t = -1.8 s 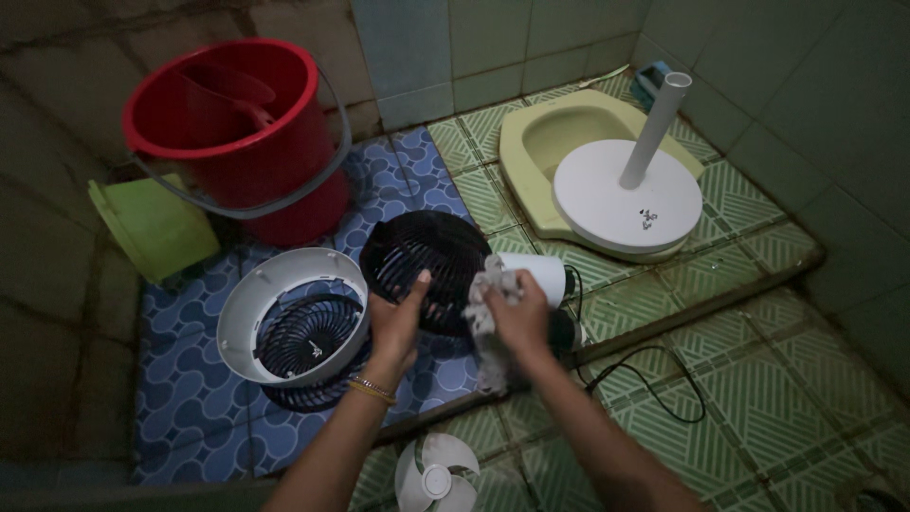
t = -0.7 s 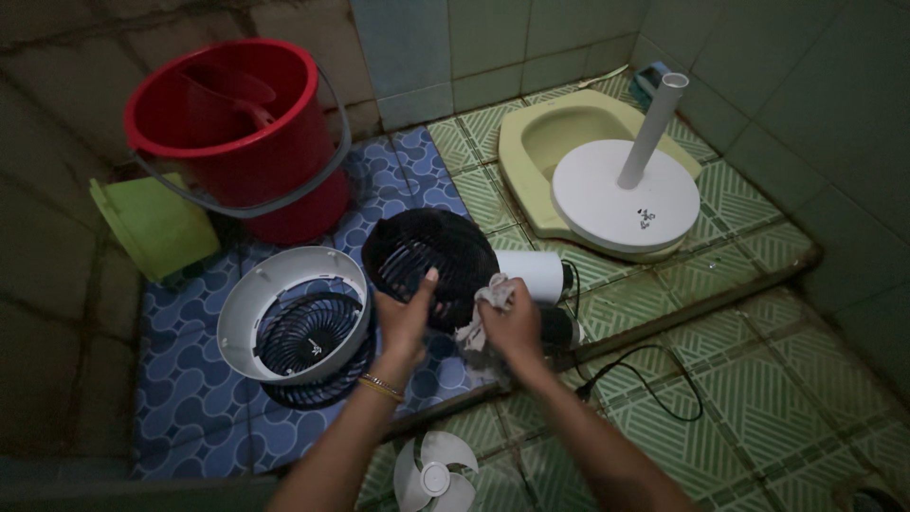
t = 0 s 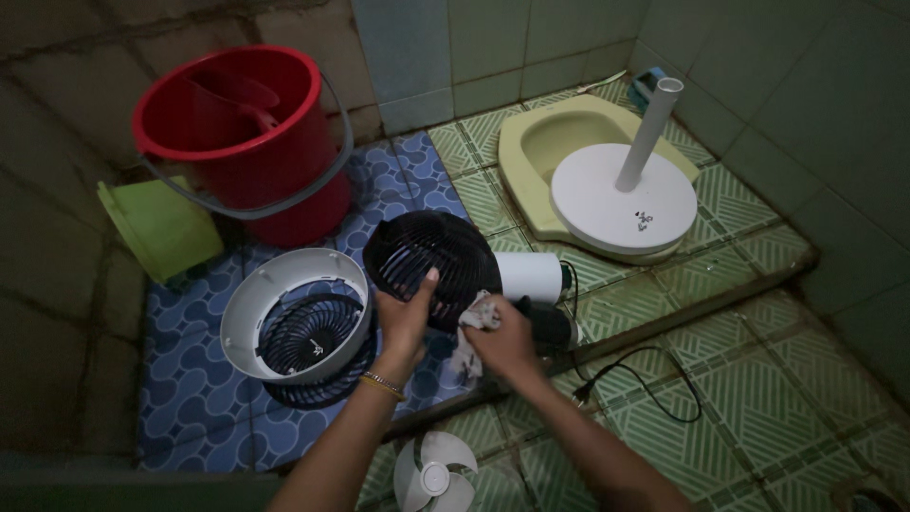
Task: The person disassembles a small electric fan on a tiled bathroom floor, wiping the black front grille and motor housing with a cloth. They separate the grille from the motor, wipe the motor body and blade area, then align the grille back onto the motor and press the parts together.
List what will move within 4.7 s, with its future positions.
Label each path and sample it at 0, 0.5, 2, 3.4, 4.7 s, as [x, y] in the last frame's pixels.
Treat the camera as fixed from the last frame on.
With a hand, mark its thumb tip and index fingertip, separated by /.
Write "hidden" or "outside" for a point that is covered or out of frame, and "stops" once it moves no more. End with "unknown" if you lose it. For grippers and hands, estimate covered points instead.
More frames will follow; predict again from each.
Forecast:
light grey cloth: [475, 327] [483, 303] [479, 312] [472, 309] [477, 322]
right hand: [465, 323]/[476, 312] [479, 294]/[494, 289] [484, 310]/[485, 285] [474, 329]/[461, 294] [486, 328]/[473, 301]

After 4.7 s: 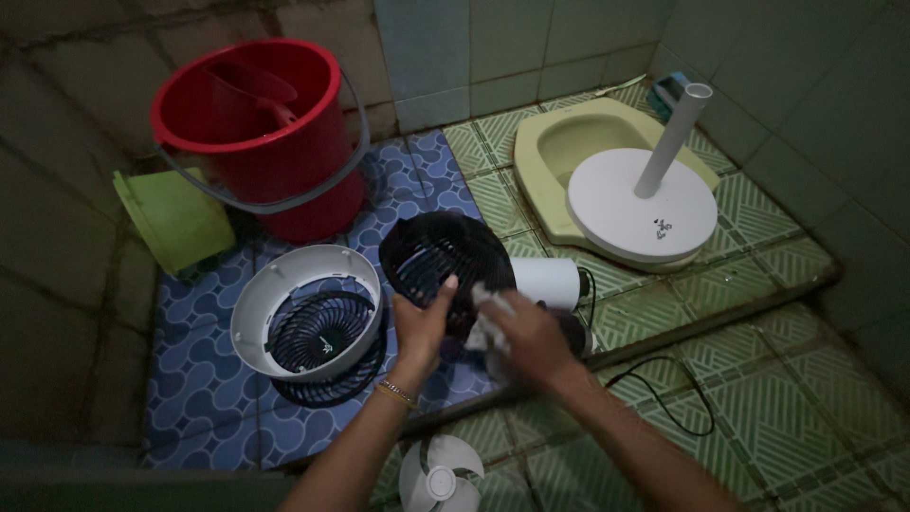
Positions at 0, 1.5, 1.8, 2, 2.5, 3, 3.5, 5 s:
light grey cloth: [488, 326] [489, 317] [489, 308] [485, 321] [500, 304] [489, 327] [495, 288] [490, 320]
left hand: [453, 281]/[433, 281] [453, 279]/[427, 274] [453, 277]/[430, 275] [453, 277]/[432, 274] [450, 277]/[432, 276] [448, 277]/[431, 271] [448, 275]/[421, 282] [438, 284]/[398, 274]
right hand: [496, 331]/[484, 304] [494, 342]/[480, 313] [485, 349]/[474, 321] [482, 363]/[472, 344] [514, 342]/[493, 317] [492, 362]/[479, 330] [498, 320]/[494, 304] [487, 347]/[496, 306]

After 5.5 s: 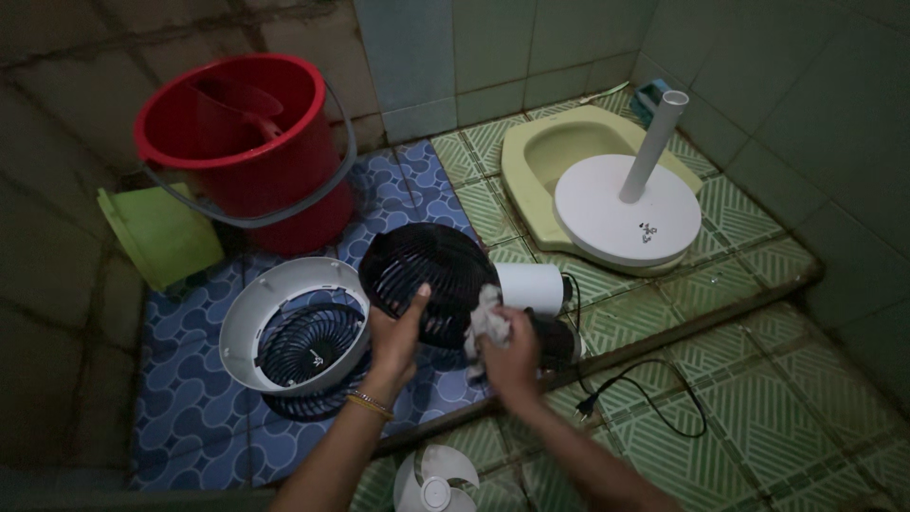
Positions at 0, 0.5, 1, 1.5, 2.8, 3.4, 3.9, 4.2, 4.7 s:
light grey cloth: [486, 320] [494, 312] [497, 321] [497, 308] [490, 302] [512, 315] [491, 310] [481, 326] [479, 309]
left hand: [425, 290]/[391, 275] [427, 294]/[380, 284] [426, 290]/[384, 277] [428, 289]/[384, 284] [430, 282]/[395, 274] [433, 284]/[402, 276] [430, 283]/[399, 271] [431, 286]/[393, 278] [436, 284]/[404, 287]
right hand: [481, 335]/[494, 310] [494, 320]/[507, 305] [509, 311]/[520, 298] [504, 298]/[511, 287] [494, 302]/[504, 289] [520, 317]/[530, 303] [498, 296]/[505, 283] [490, 310]/[495, 301] [489, 313]/[493, 310]

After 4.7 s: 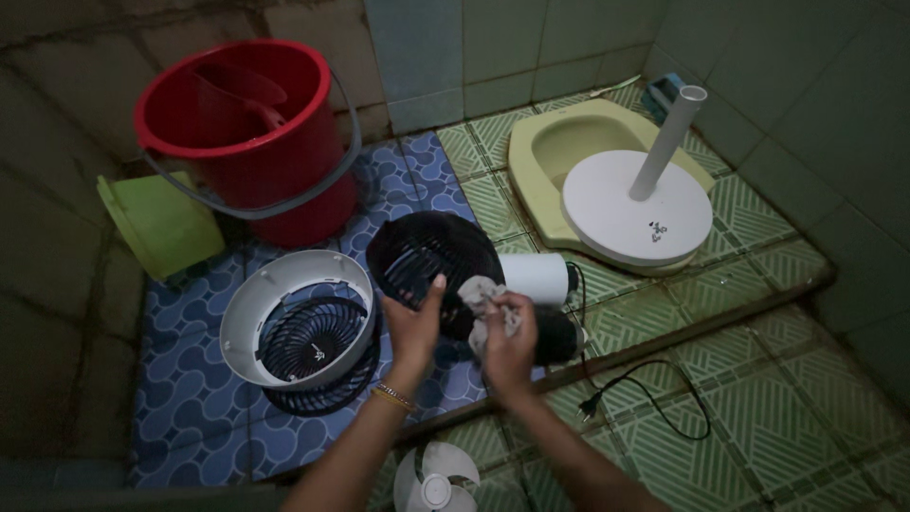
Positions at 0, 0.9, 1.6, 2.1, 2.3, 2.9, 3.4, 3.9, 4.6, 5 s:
light grey cloth: [483, 306] [490, 297] [481, 322] [485, 310] [482, 305] [457, 417] [473, 311] [470, 315] [449, 333] [475, 492]
black fan grille with white body: [435, 273] [435, 273] [436, 278] [433, 277] [433, 275] [430, 275] [420, 279] [416, 286] [418, 289] [421, 295]
left hand: [440, 279]/[407, 281] [442, 278]/[415, 278] [440, 285]/[400, 280] [439, 281]/[401, 274] [438, 276]/[402, 276] [424, 276]/[388, 285] [399, 284]/[385, 278] [396, 300]/[384, 288] [408, 312]/[392, 297] [381, 311]/[381, 301]
right hand: [493, 310]/[497, 307] [495, 297]/[502, 291] [476, 330]/[481, 328] [497, 290]/[507, 287] [484, 294]/[492, 291] [469, 397]/[474, 381] [472, 303]/[479, 290] [479, 302]/[483, 288] [454, 346]/[449, 332] [506, 506]/[493, 491]

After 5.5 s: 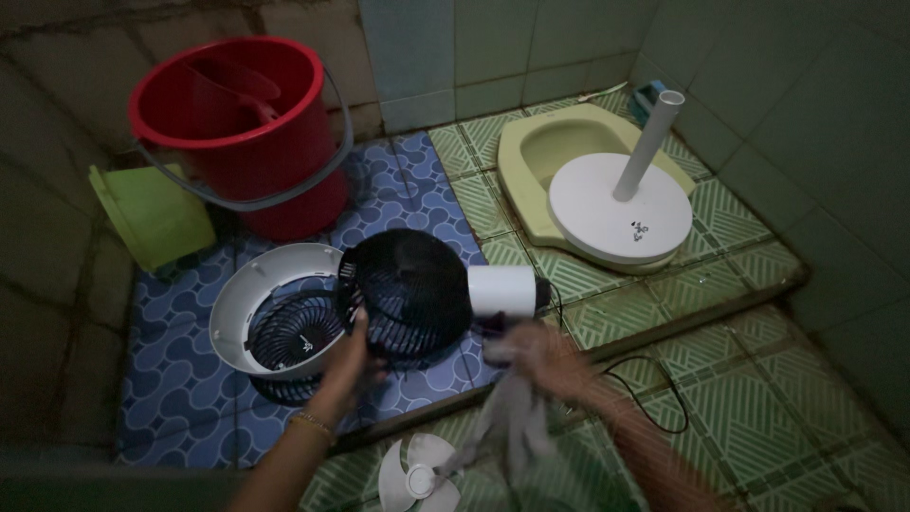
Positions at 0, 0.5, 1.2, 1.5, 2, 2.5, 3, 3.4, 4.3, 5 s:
light grey cloth: [512, 412] [505, 268] [522, 292] [524, 279] [527, 366] [542, 366] [506, 379] [504, 399] [526, 394] [440, 347]
black fan motor: [500, 338] [500, 338] [510, 331] [514, 329] [506, 334] [498, 340] [493, 347] [487, 347] [479, 358] [472, 383]
left hand: [363, 308]/[364, 326] [428, 371]/[412, 378] [504, 353]/[503, 344] [495, 353]/[490, 341] [484, 350]/[486, 355] [467, 345]/[476, 350] [460, 336]/[472, 340] [454, 338]/[451, 335] [443, 350]/[448, 359] [430, 350]/[453, 353]
right hand: [520, 338]/[503, 346] [484, 287]/[471, 270] [478, 310]/[470, 297] [542, 265]/[542, 261] [493, 365]/[488, 329] [574, 306]/[570, 306] [494, 331]/[489, 322] [493, 324]/[476, 322] [549, 346]/[552, 342] [460, 375]/[446, 357]

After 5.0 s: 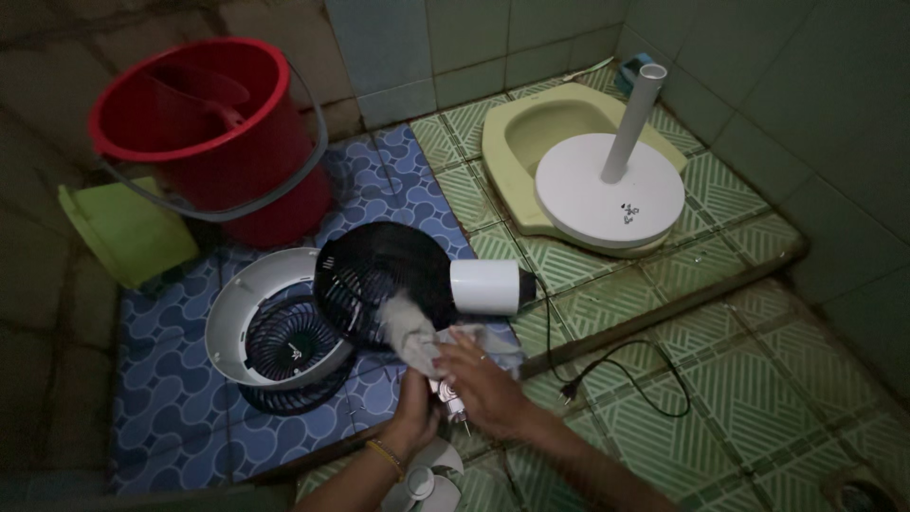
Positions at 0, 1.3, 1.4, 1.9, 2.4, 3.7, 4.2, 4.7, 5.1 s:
light grey cloth: [434, 344] [488, 340] [487, 354] [497, 384] [512, 362] [525, 388] [533, 397] [538, 402] [554, 389]
black fan grille with white body: [385, 287] [385, 287] [385, 287] [385, 287] [381, 292] [445, 249] [468, 247] [484, 246] [486, 245]
black fan motor: [446, 391] [453, 369] [452, 378] [459, 394] [450, 389] [481, 332] [435, 347] [443, 350] [455, 332]
left hand: [426, 347]/[450, 348] [427, 341]/[458, 342] [427, 349]/[456, 352] [457, 383]/[447, 369] [454, 384]/[429, 362] [485, 328]/[468, 284] [409, 310]/[442, 316] [415, 313]/[457, 326] [432, 305]/[465, 317]
right hand: [456, 370]/[441, 354] [481, 375]/[472, 350] [488, 395]/[475, 373] [487, 363]/[479, 345] [509, 331]/[518, 287] [509, 349]/[504, 331] [527, 336]/[518, 334] [542, 339]/[544, 353] [555, 342]/[559, 334]

